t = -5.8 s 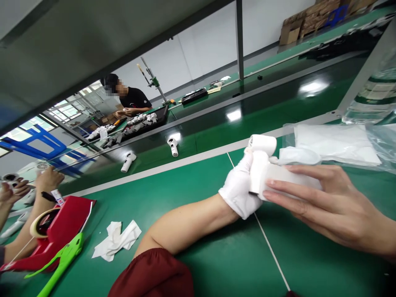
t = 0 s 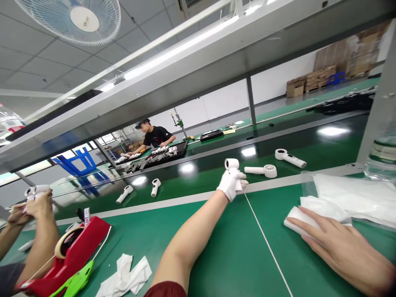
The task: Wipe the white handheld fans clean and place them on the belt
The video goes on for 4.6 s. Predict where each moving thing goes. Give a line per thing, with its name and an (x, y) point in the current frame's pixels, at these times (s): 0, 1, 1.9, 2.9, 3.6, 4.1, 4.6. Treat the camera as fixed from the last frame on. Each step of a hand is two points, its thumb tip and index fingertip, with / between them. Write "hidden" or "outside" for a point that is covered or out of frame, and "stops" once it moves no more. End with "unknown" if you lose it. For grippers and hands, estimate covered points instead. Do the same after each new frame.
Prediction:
white cleaning sponge: (301, 221) (309, 216) (307, 207) (310, 204) (288, 236) (297, 235) (292, 242)
white handheld fan: hidden (286, 234) (289, 223) (289, 222) (264, 210) (266, 211) (275, 212)
right hand: (304, 235)/(288, 218) (312, 239)/(293, 217) (322, 228)/(302, 205) (321, 225)/(303, 200) (301, 260)/(277, 245) (305, 259)/(281, 243) (301, 265)/(275, 254)

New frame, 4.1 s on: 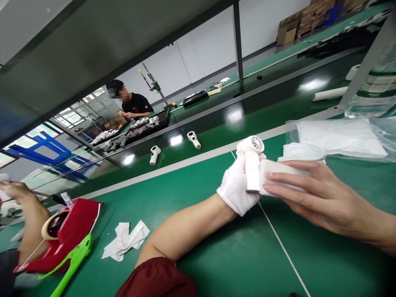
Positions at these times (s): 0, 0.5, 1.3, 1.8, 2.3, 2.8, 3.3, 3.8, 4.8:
white cleaning sponge: (282, 177) (276, 184) (298, 161) (296, 163) (293, 165) (296, 160) (293, 163) (291, 155) (293, 164)
white handheld fan: (252, 162) (260, 162) (244, 157) (251, 159) (263, 162) (271, 171) (263, 168) (311, 213) (205, 139)
left hand: (245, 150)/(262, 156) (256, 153)/(275, 166) (236, 141)/(256, 150) unknown
right hand: (285, 195)/(267, 187) (282, 201)/(260, 197) (298, 181)/(282, 172) unknown

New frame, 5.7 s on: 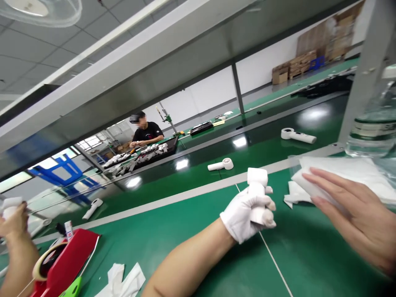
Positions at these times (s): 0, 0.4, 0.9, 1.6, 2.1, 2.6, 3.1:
white cleaning sponge: (302, 198) (303, 194) (303, 193) (302, 192) (300, 201) (305, 187) (311, 182)
white handheld fan: (258, 194) (277, 216) (282, 217) (280, 207) (279, 207) (282, 207) (285, 204)
left hand: (273, 202)/(271, 190) (303, 241)/(297, 221) (304, 244)/(298, 223) (259, 199)/(259, 204) (263, 201)/(260, 208) (260, 200)/(258, 207) (275, 219)/(278, 208)

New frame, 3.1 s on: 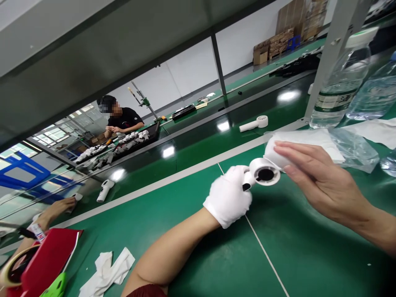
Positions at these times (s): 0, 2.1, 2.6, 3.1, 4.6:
white cleaning sponge: (278, 151) (254, 184) (257, 184) (260, 191) (277, 152)
white handheld fan: (258, 174) (237, 172) (226, 171) (238, 170) (268, 183)
left hand: (250, 188)/(252, 179) (241, 162)/(259, 174) (225, 153)/(249, 165) (238, 160)/(256, 169) (252, 178)/(261, 167)
right hand: (286, 169)/(275, 148) (262, 202)/(245, 190) (262, 203)/(245, 195) (265, 206)/(244, 203) (280, 172)/(268, 156)

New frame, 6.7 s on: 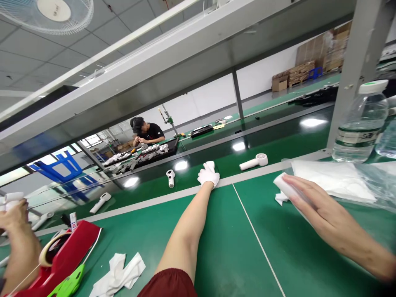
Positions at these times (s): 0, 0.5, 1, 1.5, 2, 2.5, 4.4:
white cleaning sponge: (290, 189) (298, 185) (294, 188) (287, 185) (279, 202) (289, 187) (271, 220)
white handheld fan: (210, 172) (239, 181) (270, 205) (274, 205) (261, 205) (274, 203) (256, 195)
left hand: (217, 167)/(210, 165) (249, 179)/(245, 177) (303, 228)/(288, 220) (291, 229)/(284, 216) (251, 194)/(251, 198) (276, 212)/(270, 208) (262, 179)/(274, 200)
right hand: (292, 199)/(281, 179) (298, 196)/(287, 175) (294, 209)/(275, 192) (296, 206)/(279, 185) (284, 219)/(262, 205) (294, 199)/(279, 182) (275, 237)/(255, 225)

